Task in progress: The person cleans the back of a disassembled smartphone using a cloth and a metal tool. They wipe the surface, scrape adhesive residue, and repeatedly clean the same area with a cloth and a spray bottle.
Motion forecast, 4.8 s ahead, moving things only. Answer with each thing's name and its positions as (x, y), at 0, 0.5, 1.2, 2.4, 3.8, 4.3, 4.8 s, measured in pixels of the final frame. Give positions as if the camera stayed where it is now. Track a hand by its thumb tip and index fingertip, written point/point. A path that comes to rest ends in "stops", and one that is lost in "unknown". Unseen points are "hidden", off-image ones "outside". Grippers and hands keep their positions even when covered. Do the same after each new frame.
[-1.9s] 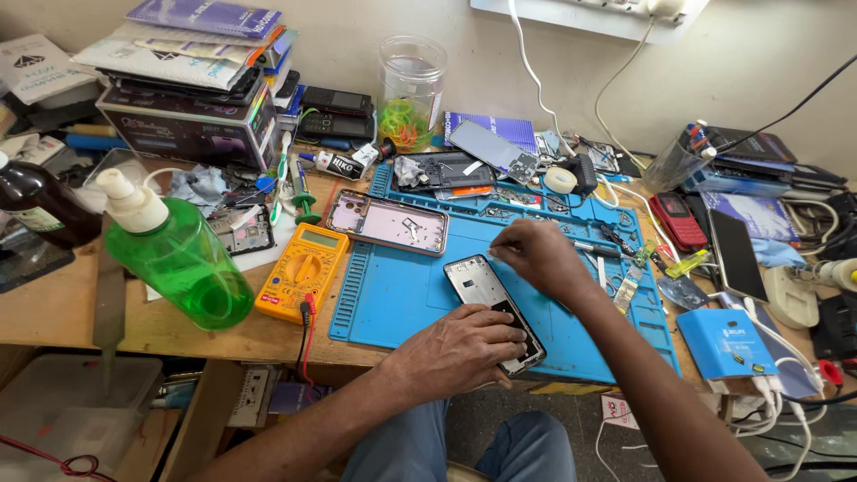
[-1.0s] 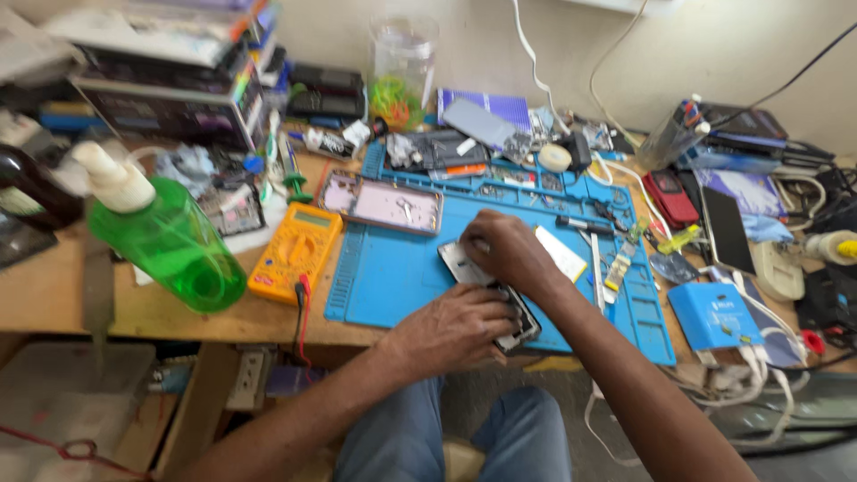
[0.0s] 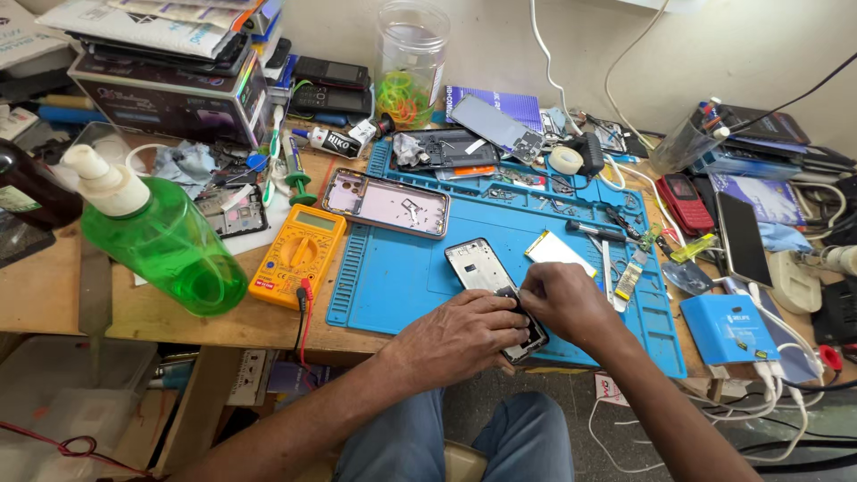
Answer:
silver and black smartphone frame: (494, 299) (497, 301) (499, 291) (521, 313) (487, 313) stops
crumpled grey-white cleaning cloth: hidden hidden (547, 330) (587, 324) (536, 309) (531, 310) (542, 281)
left hand: (504, 373)/(521, 336) (503, 378)/(523, 340) (506, 373)/(528, 331) (510, 385)/(544, 334) (513, 354)/(513, 306) stops
right hand: (518, 284)/(526, 284) (494, 254)/(493, 247) (550, 330)/(556, 331) (576, 319)/(575, 317) (531, 307)/(537, 307) (528, 298)/(533, 300) (537, 278)/(540, 276)

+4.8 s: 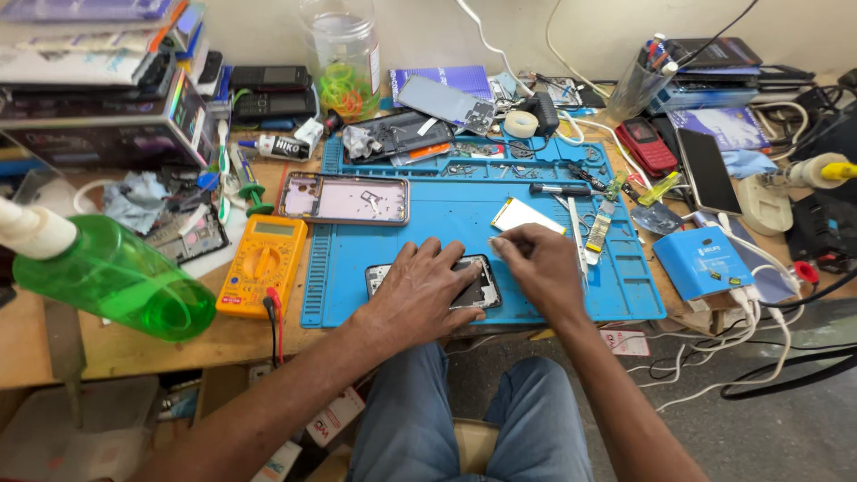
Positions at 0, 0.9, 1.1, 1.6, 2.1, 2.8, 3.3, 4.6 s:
crumpled grey-white cleaning cloth: (494, 244) (496, 254) (528, 236) (526, 228) stops
long metal tweezers: (577, 238) (577, 238) (586, 236) (603, 231) (596, 287) (647, 352) (553, 288) (538, 294)
left hand: (479, 317)/(475, 270) (472, 320)/(451, 270) (475, 322)/(453, 275) (430, 334)/(417, 258) (526, 353)/(520, 331) (441, 356)/(435, 279) (426, 341)/(414, 281) (424, 342)/(410, 284)
right hand: (497, 242)/(501, 240) (505, 253)/(505, 246) (565, 233)/(559, 213) (620, 274)/(621, 250) (550, 325)/(554, 304) (588, 330)/(594, 317) (511, 269)/(513, 253) (499, 273)/(501, 259)

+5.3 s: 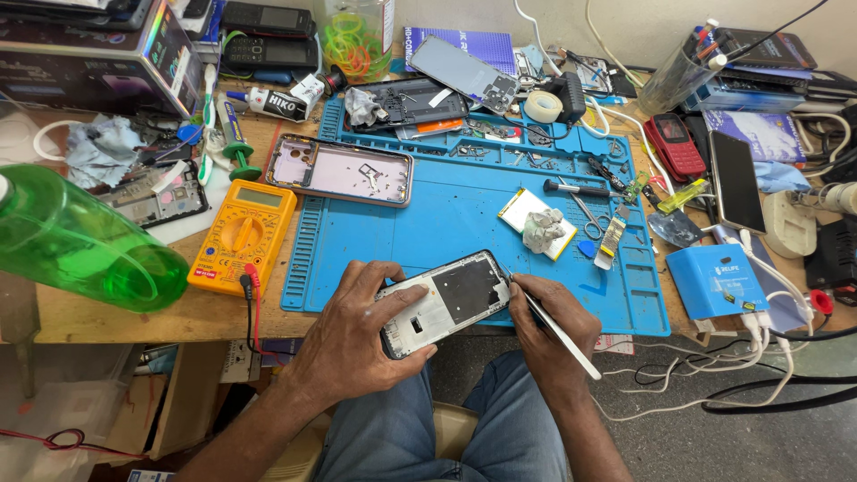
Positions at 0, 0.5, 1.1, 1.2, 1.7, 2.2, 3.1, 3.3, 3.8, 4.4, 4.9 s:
silver and black smartphone frame: (442, 303) (437, 304) (437, 306) (437, 305) (436, 309) (435, 312) (422, 303) stops
long metal tweezers: (557, 329) (560, 318) (553, 320) (544, 311) (545, 304) (513, 332) (517, 307) (501, 318) (438, 339) (450, 328) (451, 330)
left hand: (427, 354)/(420, 290) (423, 355)/(418, 291) (424, 354)/(418, 291) (424, 355)/(418, 291) (424, 357)/(418, 294) (424, 358)/(417, 294) (407, 357)/(359, 260) (408, 355)/(347, 252) (405, 357)/(310, 242) (408, 361)/(313, 243) (408, 362)/(318, 245)
right hand: (512, 289)/(516, 276) (514, 286)/(519, 275) (507, 282)/(512, 267) (504, 281)/(509, 266) (496, 272)/(501, 258) (482, 284)/(484, 270) (452, 280)/(456, 267) (447, 286)/(451, 271) (381, 316)/(384, 299) (393, 306)/(395, 288) (393, 305)/(394, 289)

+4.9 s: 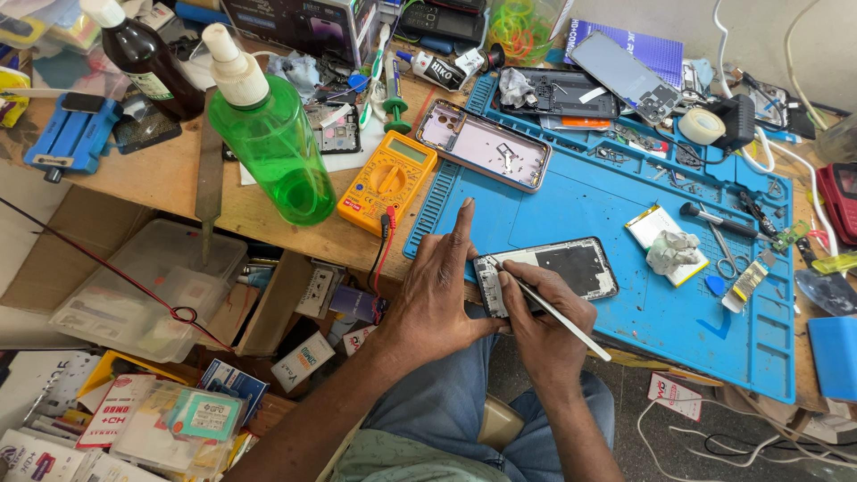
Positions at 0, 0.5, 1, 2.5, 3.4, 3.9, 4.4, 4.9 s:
left hand: (505, 333)/(460, 201) (505, 329)/(463, 200) (504, 326)/(462, 200) (468, 285)/(440, 212) (469, 300)/(456, 209) (486, 326)/(455, 207) (486, 325)/(457, 206) (490, 333)/(459, 207)

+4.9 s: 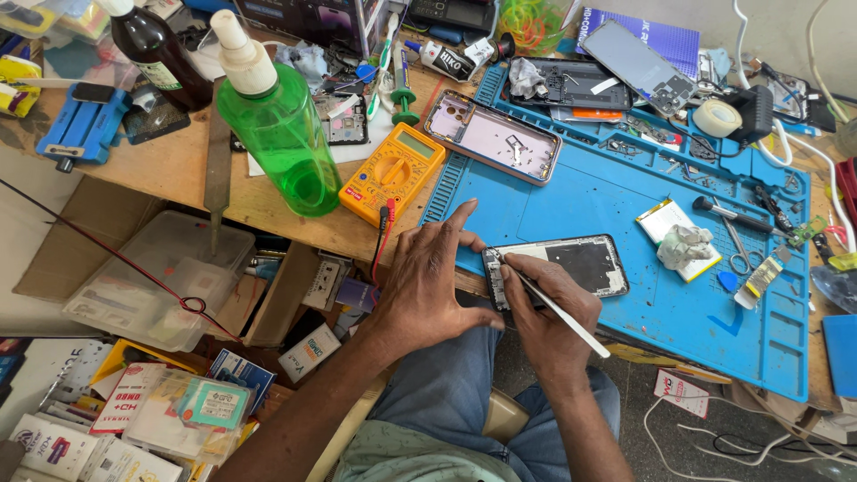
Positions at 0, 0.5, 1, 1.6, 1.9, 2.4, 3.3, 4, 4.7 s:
long metal tweezers: (560, 313) (571, 314) (556, 285) (575, 222) (618, 229) (615, 223) (685, 223) (702, 291) (661, 340)
left hand: (499, 327)/(468, 199) (498, 317)/(470, 198) (500, 320)/(475, 201) (495, 320)/(487, 245) (497, 321)/(491, 244) (497, 319)/(492, 244) (495, 322)/(489, 247) (558, 329)/(563, 239) (544, 308)/(570, 260)
right hand: (505, 273)/(511, 256) (517, 266)/(523, 249) (516, 258)/(520, 243) (554, 219)/(562, 211) (555, 237)/(564, 230) (560, 231)/(568, 223) (621, 227)/(628, 223) (637, 262)/(649, 251) (624, 294)/(631, 276)

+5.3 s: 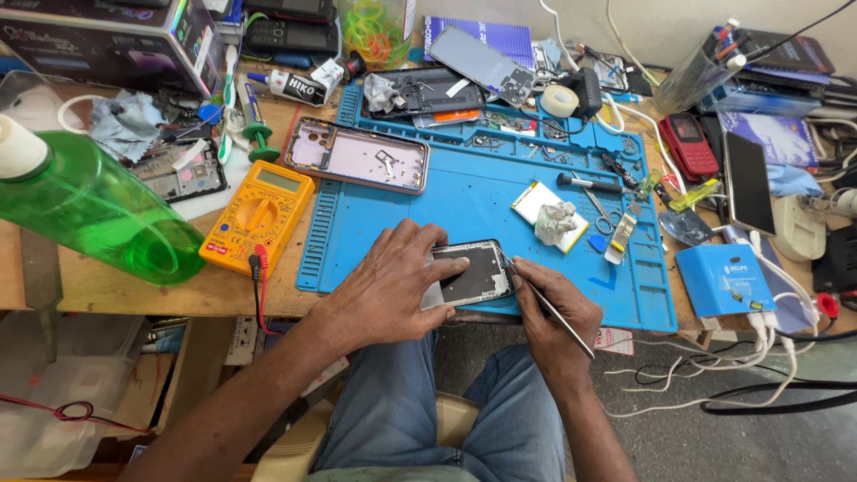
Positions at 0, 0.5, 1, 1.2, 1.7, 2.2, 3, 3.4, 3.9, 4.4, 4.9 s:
silver and black smartphone frame: (446, 276) (444, 276) (443, 277) (443, 277) (451, 276) (444, 295) (441, 272) stops
crumpled grey-white cleaning cloth: (556, 222) (556, 222) (556, 222) (556, 222) (556, 222) (556, 222) (525, 236) (480, 250) (479, 245) (486, 248) (496, 236)
long metal tweezers: (553, 312) (549, 309) (543, 315) (545, 317) (574, 300) (638, 309) (628, 276) (624, 261) stops
left hand: (448, 314)/(462, 261) (447, 313)/(463, 262) (446, 313)/(463, 262) (446, 313)/(462, 261) (465, 295)/(472, 248) (504, 256)/(497, 256) (447, 315)/(461, 265) (448, 317)/(461, 270) (448, 315)/(462, 268) (448, 314)/(463, 269) (409, 329)/(401, 232)
right hand: (517, 280)/(518, 262) (510, 277)/(512, 259) (509, 277)/(511, 261) (513, 278)/(515, 263) (540, 272)/(543, 254) (597, 291)/(593, 274) (536, 232)/(537, 221) (491, 236)/(486, 228) (487, 241)/(485, 237) (504, 240)/(498, 230) (513, 241)/(507, 229)

